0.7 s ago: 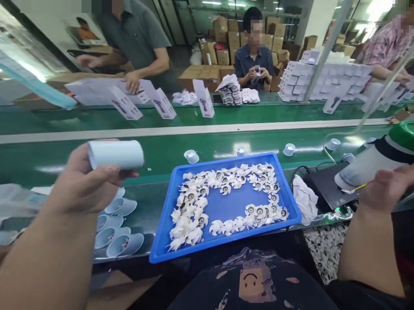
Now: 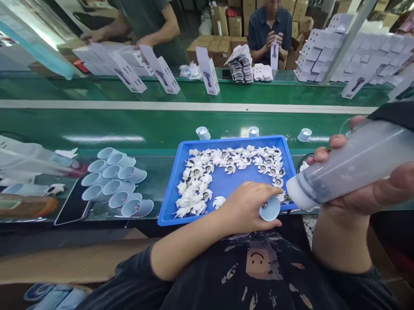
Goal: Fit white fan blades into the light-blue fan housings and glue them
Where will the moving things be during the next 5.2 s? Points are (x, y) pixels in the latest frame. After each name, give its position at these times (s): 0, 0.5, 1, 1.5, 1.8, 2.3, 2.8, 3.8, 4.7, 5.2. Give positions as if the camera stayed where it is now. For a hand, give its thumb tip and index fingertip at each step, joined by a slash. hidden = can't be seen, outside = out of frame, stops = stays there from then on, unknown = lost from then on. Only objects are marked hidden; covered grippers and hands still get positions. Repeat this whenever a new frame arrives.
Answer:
translucent glue bottle with green cap: (362, 159) (325, 163) (335, 162) (340, 167) stops
light-blue fan housing: (270, 208) (275, 210) (266, 205) (236, 188) (243, 189) (247, 187) (241, 183) (158, 126) (193, 135) (193, 135)
white fan blade: hidden hidden hidden hidden hidden (269, 167) (269, 180) (158, 124) (191, 132) (191, 132)
left hand: (280, 227)/(281, 196) (287, 220)/(278, 204) (272, 222)/(273, 184) (237, 196)/(234, 178) (238, 199)/(237, 181) (239, 199)/(237, 179) (230, 196)/(228, 171) (160, 131)/(146, 122) (150, 208)/(138, 185) (170, 185)/(172, 172)
right hand: outside/(342, 110) (404, 120)/(312, 103) (374, 144)/(335, 111) unknown

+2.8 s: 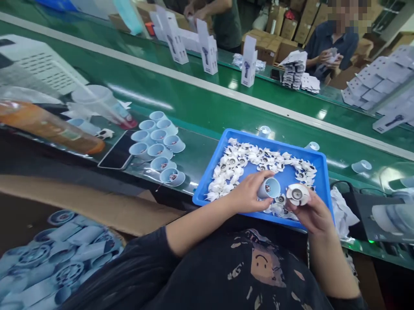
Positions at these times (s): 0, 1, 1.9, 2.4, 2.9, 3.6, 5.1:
translucent glue bottle with green cap: (395, 220) (395, 220) (395, 220) (395, 220) outside outside hidden
light-blue fan housing: (270, 188) (213, 106) (258, 131) stops
light-blue fan housing: (172, 177) (172, 177) (172, 177) hidden hidden (332, 242) (257, 177)
white fan blade: (298, 195) (207, 106) (229, 122) stops
left hand: (271, 201)/(276, 177) (218, 116)/(209, 104) (184, 182)/(180, 157) (206, 167)/(210, 155) unknown
right hand: (307, 198)/(289, 191) (337, 253)/(318, 241) (287, 239)/(278, 230) (313, 258)/(305, 244) outside unknown

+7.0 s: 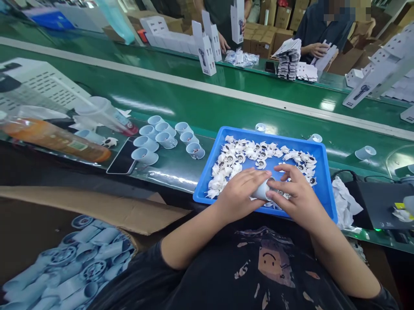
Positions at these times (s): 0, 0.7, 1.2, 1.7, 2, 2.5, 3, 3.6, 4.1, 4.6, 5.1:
translucent glue bottle with green cap: outside outside outside (413, 208) outside outside outside stops
light-blue fan housing: (261, 189) (216, 116) (250, 127) stops
light-blue fan housing: (195, 151) (195, 151) (195, 151) (241, 155) (308, 220) (319, 230) (248, 170) (213, 136) (219, 156) (221, 154) (258, 185)
white fan blade: (243, 144) (216, 115) (223, 121) (223, 121) (223, 121) (223, 121) (223, 121) hidden hidden hidden hidden
white fan blade: hidden hidden hidden hidden hidden hidden hidden hidden (274, 178) (273, 177) (268, 186)
left hand: (266, 194)/(274, 175) (217, 120)/(213, 107) (187, 153)/(199, 141) (245, 170)/(253, 145) (315, 244)/(324, 216) (338, 254)/(338, 228) (259, 176)/(256, 161) (231, 148)/(226, 132) (231, 165)/(229, 152) (226, 163)/(227, 145) (262, 202)/(272, 176)
right hand: (269, 190)/(264, 189) (313, 224)/(306, 216) unknown

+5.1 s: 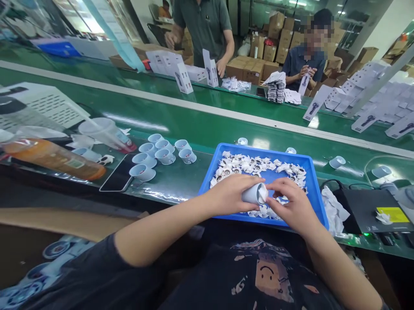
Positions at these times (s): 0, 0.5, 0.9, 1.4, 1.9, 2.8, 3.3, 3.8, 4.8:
translucent glue bottle with green cap: (384, 205) (384, 205) (384, 205) (384, 205) (384, 205) (407, 197) (388, 189) (357, 193) (357, 193)
light-blue fan housing: (254, 194) (247, 171) (205, 131) (217, 139) stops
light-blue fan housing: (187, 156) (187, 156) (187, 156) (187, 156) (188, 140) (308, 224) (306, 224) (251, 171) (253, 167)
white fan blade: (263, 194) (251, 170) (206, 129) (216, 137) stops
left hand: (258, 210)/(266, 185) (247, 180)/(249, 161) (206, 138)/(200, 125) (178, 162)/(190, 151) (196, 147)/(193, 135) (323, 241)/(321, 216) (315, 236)/(316, 212) (260, 177)/(257, 163) (254, 177)/(255, 160)
right hand: (265, 197)/(261, 191) (296, 242)/(284, 225) (303, 234)/(295, 226) (297, 224)/(289, 217) (403, 235)/outside outside/(394, 175) outside/(396, 160) (292, 195)/(286, 190) (262, 190)/(264, 186)

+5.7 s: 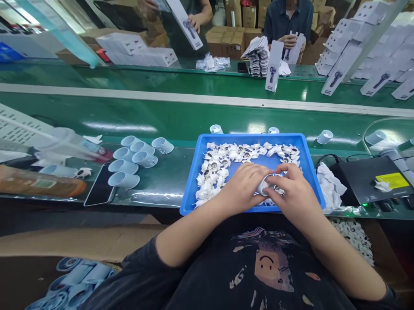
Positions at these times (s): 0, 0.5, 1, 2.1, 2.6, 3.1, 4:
translucent glue bottle with green cap: hidden hidden hidden outside hidden (410, 153) hidden
light-blue fan housing: (265, 185) (225, 141) (169, 128) (192, 125) stops
light-blue fan housing: (162, 146) (162, 146) (162, 146) (268, 186) (294, 206) (273, 192) (240, 162)
white fan blade: (269, 185) (226, 139) (169, 125) (190, 122) stops
left hand: (270, 191)/(274, 176) (232, 149)/(224, 130) (172, 133)/(166, 125) (275, 206)/(283, 170) (311, 230)/(307, 199) (283, 208)/(289, 171) (242, 170)/(239, 154)
right hand: (269, 186)/(264, 182) (295, 199)/(286, 203) (288, 209)/(281, 208) (407, 167)/(379, 147) unknown

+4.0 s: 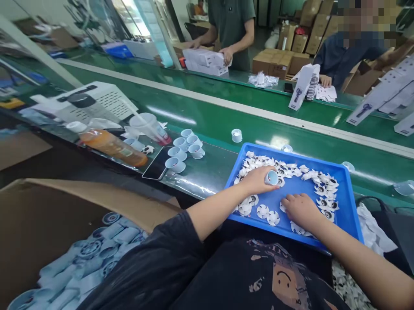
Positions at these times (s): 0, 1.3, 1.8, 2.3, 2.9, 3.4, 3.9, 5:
light-blue fan housing: (272, 178) (295, 211) (202, 119) (215, 134) stops
light-blue fan housing: (193, 140) (193, 140) hidden hidden (220, 133) (307, 209) (344, 255) (260, 168)
white fan blade: (284, 206) (302, 213) (200, 118) (214, 131) stops
left hand: (277, 189)/(277, 173) (304, 228)/(313, 201) (206, 128)/(199, 114) (197, 124)/(199, 118) (225, 145)/(222, 124) (319, 231)/(326, 196) (367, 281)/(363, 258) (271, 176)/(266, 163)
right hand: (290, 208)/(286, 209) (316, 229)/(305, 225) (313, 234)/(305, 222) (299, 250)/(291, 237) (312, 248)/(303, 234) outside unknown

